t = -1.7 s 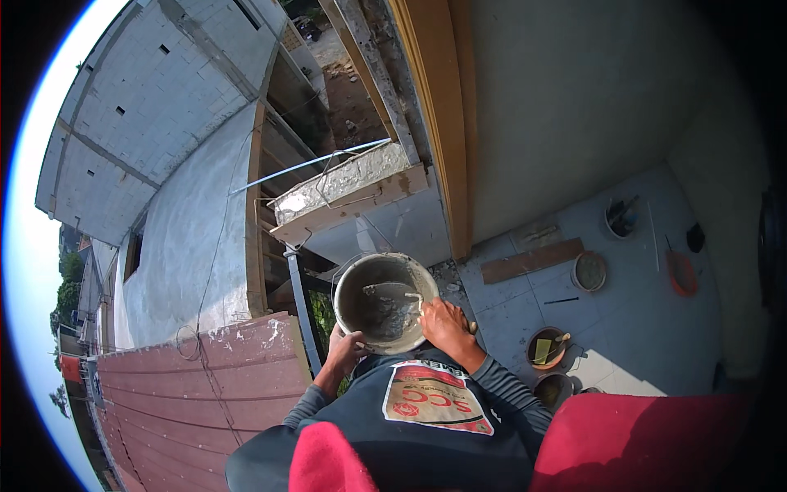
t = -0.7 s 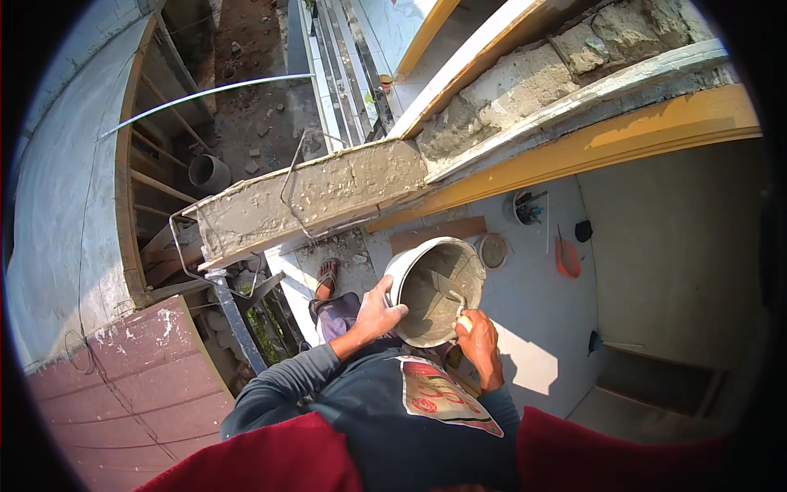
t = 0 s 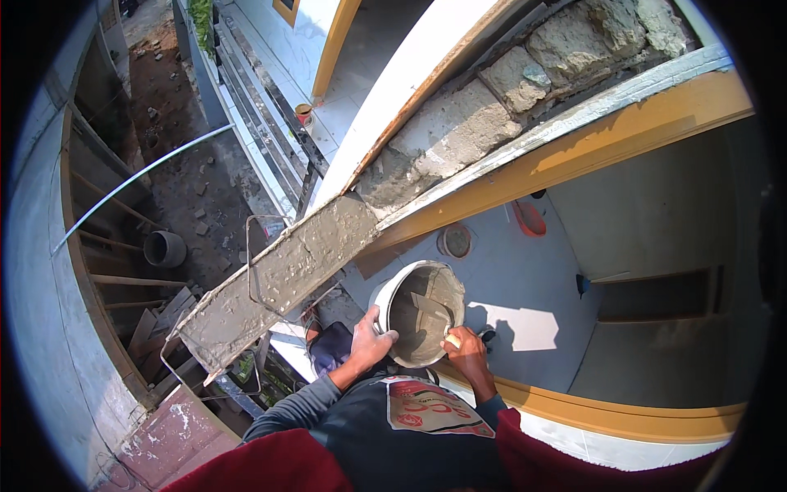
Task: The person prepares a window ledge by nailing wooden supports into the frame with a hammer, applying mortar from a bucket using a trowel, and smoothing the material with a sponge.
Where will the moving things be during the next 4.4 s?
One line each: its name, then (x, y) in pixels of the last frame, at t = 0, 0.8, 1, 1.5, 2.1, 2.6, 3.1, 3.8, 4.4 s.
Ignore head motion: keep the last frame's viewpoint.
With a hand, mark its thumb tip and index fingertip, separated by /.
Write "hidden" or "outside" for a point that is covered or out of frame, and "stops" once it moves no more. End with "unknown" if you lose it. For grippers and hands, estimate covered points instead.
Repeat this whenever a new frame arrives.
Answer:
white mortar bucket: (418, 314) (412, 316) (412, 317) (414, 314) (429, 320) (435, 322) (450, 312) (458, 324) (450, 325)
wooden-handled trowel: (443, 323) (427, 326) (425, 326) (421, 324) (444, 317) (448, 326) (457, 323) (464, 331) (453, 336)
left hand: (394, 335)/(382, 321) (382, 334)/(378, 322) (380, 333)/(379, 321) (386, 332)/(383, 317) (410, 347)/(400, 327) (411, 343)/(407, 322) (431, 323)/(437, 306) (430, 323)/(441, 309) (425, 344)/(424, 326)
right hand: (443, 343)/(452, 333) (421, 343)/(430, 335) (420, 344)/(429, 336) (418, 341)/(424, 333) (449, 335)/(452, 325) (448, 346)/(452, 337) (445, 339)/(448, 336) (455, 350)/(451, 349) (450, 355)/(454, 344)

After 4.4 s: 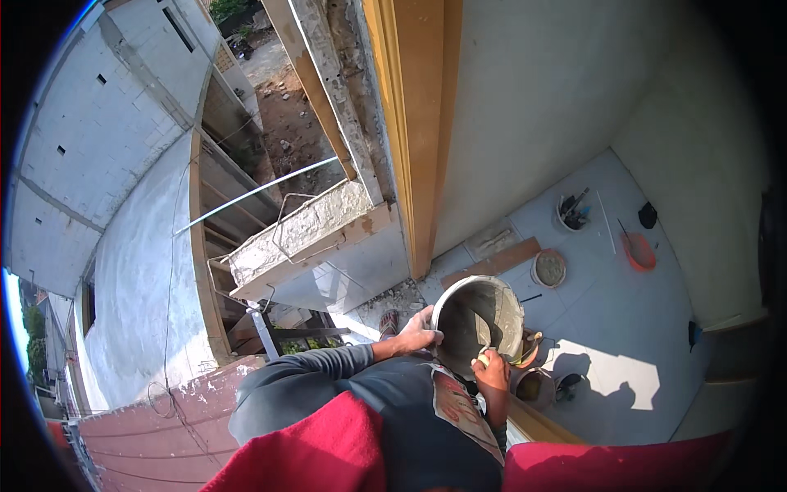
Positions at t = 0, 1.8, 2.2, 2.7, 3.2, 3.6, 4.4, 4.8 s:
white mortar bucket: (477, 326) (414, 314) (415, 315) (414, 307) (412, 301) (415, 300) (451, 316) (471, 320)
wooden-handled trowel: (483, 342) (440, 331) (446, 328) (444, 324) (432, 323) (441, 321) (464, 345) (467, 348)
left hand: (440, 336)/(445, 319) (384, 331)/(383, 310) (382, 333)/(384, 311) (382, 321)/(380, 306) (380, 315)/(377, 301) (381, 315)/(385, 297) (412, 326)/(417, 312) (432, 327)/(437, 316)
right hand: (473, 361)/(485, 352) (434, 356)/(450, 349) (432, 356)/(451, 353) (430, 347)/(447, 345) (424, 346)/(439, 341) (427, 345)/(444, 341) (447, 364)/(458, 356) (467, 364)/(476, 362)

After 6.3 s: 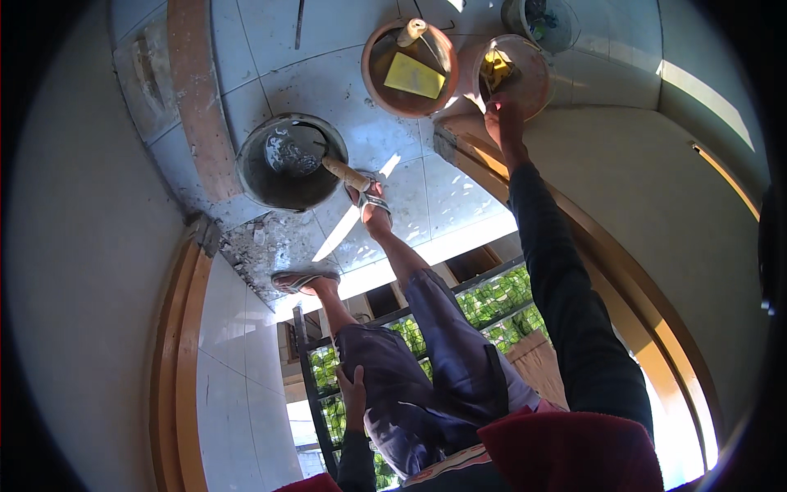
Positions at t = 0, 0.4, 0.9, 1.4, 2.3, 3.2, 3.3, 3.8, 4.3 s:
metal claw hammer: (492, 90) (491, 86) (563, 288) hidden hidden hidden hidden hidden hidden
left hand: (360, 367)/(344, 362) (363, 372)/(340, 367) (360, 448)/(331, 439) unknown
right hand: (486, 103)/(481, 104) (499, 98)/(503, 96) (594, 212)/(587, 233) outside unknown

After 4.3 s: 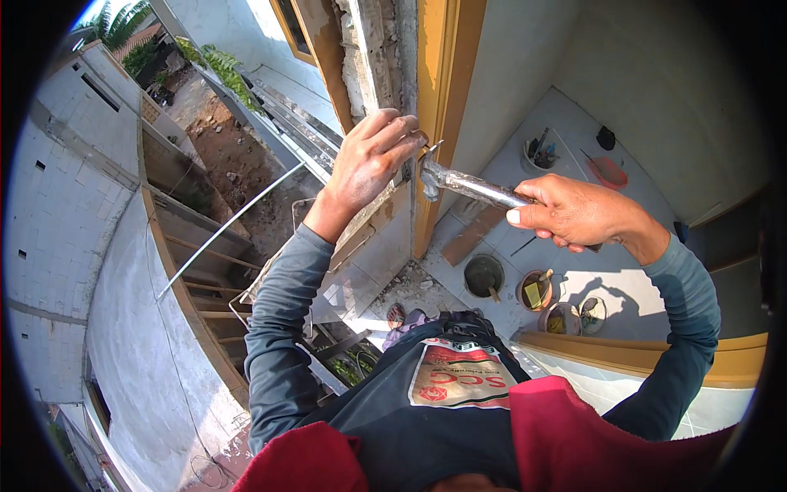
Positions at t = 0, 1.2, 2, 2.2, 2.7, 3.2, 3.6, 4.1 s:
metal claw hammer: (486, 192) (548, 111) (557, 25) (529, 2) outside outside (552, 26) (558, 84)
thin dark nail: (433, 148) (489, 153) outside outside outside outside outside hidden
left hand: (405, 154)/(426, 136) (482, 152)/(480, 146) outside outside outside outside outside (371, 101)/(377, 117)
right hand: (514, 216)/(532, 228) (511, 160)/(527, 159) (562, 46)/(540, 61) (532, 20)/(508, 36) (500, 4)/(479, 18) (490, 5)/(473, 21) (548, 43)/(524, 54) (558, 119)/(534, 131)

